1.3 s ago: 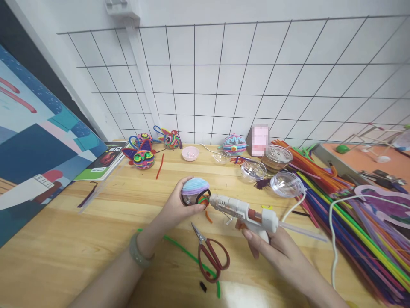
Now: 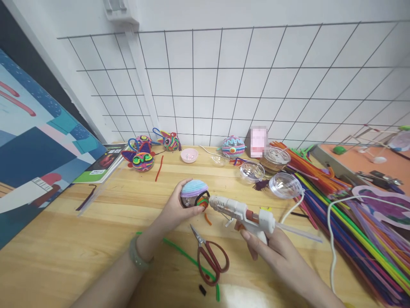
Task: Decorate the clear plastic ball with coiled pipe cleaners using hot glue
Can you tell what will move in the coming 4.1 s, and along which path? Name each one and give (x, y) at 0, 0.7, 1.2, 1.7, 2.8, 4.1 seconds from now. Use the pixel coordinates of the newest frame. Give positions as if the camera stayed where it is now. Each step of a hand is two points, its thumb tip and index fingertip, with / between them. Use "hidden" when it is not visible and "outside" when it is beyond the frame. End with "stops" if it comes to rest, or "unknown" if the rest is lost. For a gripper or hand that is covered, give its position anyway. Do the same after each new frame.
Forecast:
white hot glue gun: (243, 215) (245, 213) (246, 213) (247, 213) (248, 213) (223, 235)
left hand: (203, 207)/(193, 181) (201, 205)/(192, 181) (201, 204)/(192, 181) (201, 205)/(192, 180) (200, 203)/(193, 180) (199, 197)/(190, 180)
right hand: (243, 231)/(239, 234) (244, 228)/(244, 235) (244, 228)/(243, 236) (244, 228)/(242, 234) (244, 227)/(243, 237) (268, 211)/(265, 214)

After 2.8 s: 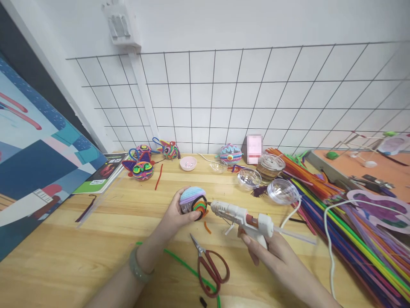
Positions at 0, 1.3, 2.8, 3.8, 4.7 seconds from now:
plastic ball covered with coiled pipe cleaners: (193, 202) (191, 201) (207, 222) stops
white hot glue gun: (243, 220) (219, 242) stops
short yellow pipe cleaner piece: hidden (264, 216) (218, 222) (213, 224) (214, 221)
left hand: (200, 212)/(192, 189) (198, 206)/(189, 189) (206, 215)/(204, 199) (214, 228)/(206, 206) (211, 228)/(205, 205)
right hand: (242, 234)/(243, 245) (268, 218)/(265, 221) (228, 223)/(225, 227) (224, 231)/(214, 233) (220, 225)/(218, 224)

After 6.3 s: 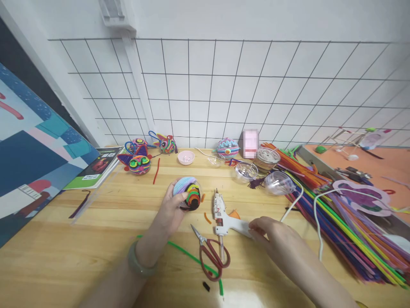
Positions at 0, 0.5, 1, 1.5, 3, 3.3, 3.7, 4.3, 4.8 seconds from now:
plastic ball covered with coiled pipe cleaners: (187, 193) (183, 191) (185, 191) (186, 193) (204, 208) (201, 205) (198, 202) (203, 208) (203, 208)
white hot glue gun: (225, 221) (225, 220) (231, 210) (225, 196) stops
red-handled scissors: (209, 251) (209, 251) (209, 251) (208, 250) (223, 222) (245, 213) (263, 258) (269, 253) (274, 247)
short yellow pipe cleaner piece: (192, 187) (188, 184) (189, 184) (190, 186) (205, 203) (204, 197) (201, 195) (211, 204) (210, 204)
left hand: (188, 192)/(184, 179) (185, 189)/(182, 177) (185, 189)/(183, 177) (186, 192)/(184, 177) (201, 207)/(203, 192) (198, 205)/(200, 189) (197, 202)/(195, 186) (206, 211)/(202, 191) (207, 211)/(201, 191)
right hand: (253, 229)/(250, 237) (229, 238)/(224, 238) (258, 214)/(248, 210) (215, 255)/(210, 252) (223, 224)/(217, 203) (244, 212)/(239, 196) (266, 258)/(267, 266) (223, 220)/(215, 205) (223, 219)/(213, 207)

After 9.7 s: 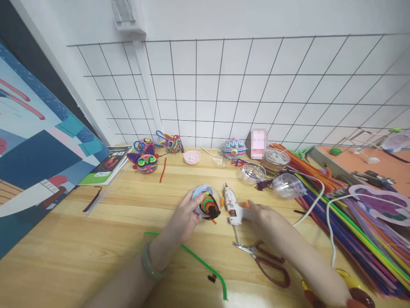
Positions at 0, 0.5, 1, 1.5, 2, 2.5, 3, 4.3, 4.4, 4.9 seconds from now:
plastic ball covered with coiled pipe cleaners: (206, 202) (200, 197) (198, 195) (200, 197) (200, 197) (200, 196) (200, 196) (194, 193) (194, 193) (213, 210)
white hot glue gun: (236, 208) (248, 203) (250, 212) (247, 212) (248, 212) (248, 212) (248, 212) (233, 206) stops
short yellow pipe cleaner piece: (207, 196) (201, 190) (204, 192) (207, 195) (207, 195) (207, 194) (207, 194) (197, 188) (196, 188) (217, 208)
left hand: (205, 195)/(207, 188) (200, 190)/(199, 184) (200, 191)/(196, 181) (202, 193)/(197, 181) (202, 192)/(196, 181) (202, 192)/(197, 182) (202, 192)/(196, 182) (195, 186)/(193, 180) (195, 187)/(193, 180) (213, 204)/(210, 192)
right hand: (255, 215)/(244, 205) (249, 208)/(246, 205) (249, 226)/(256, 248) (244, 226)/(240, 230) (246, 225)/(244, 229) (246, 225)/(241, 223) (245, 224)/(245, 231) (255, 225)/(249, 223) (256, 229)/(250, 227) (242, 226)/(240, 226)

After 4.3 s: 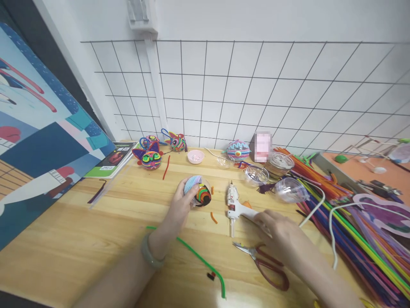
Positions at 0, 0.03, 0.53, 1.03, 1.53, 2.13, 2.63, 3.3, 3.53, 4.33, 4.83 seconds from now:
plastic ball covered with coiled pipe cleaners: (198, 192) (197, 191) (216, 209) (204, 197) (202, 194) (212, 204) (213, 205) (211, 206) (211, 207) (213, 209) (213, 209)
red-handled scissors: (263, 262) (263, 262) (263, 262) (251, 259) (240, 257) (240, 227) (241, 227) (239, 226) stops
short yellow pipe cleaner piece: (201, 187) (201, 186) (220, 207) (205, 192) (204, 190) (217, 203) (217, 205) hidden hidden (215, 207) (217, 206)
left hand: (199, 185)/(197, 178) (200, 185)/(197, 178) (217, 203)/(214, 191) (203, 190)/(203, 183) (203, 189)/(201, 180) (213, 200)/(209, 187) (214, 201)/(210, 188) (213, 202)/(208, 189) (214, 203)/(209, 191) (206, 193)/(211, 191) (214, 198)/(212, 193)
right hand: (257, 227)/(251, 225) (258, 231)/(252, 230) (244, 227)/(242, 227) unknown

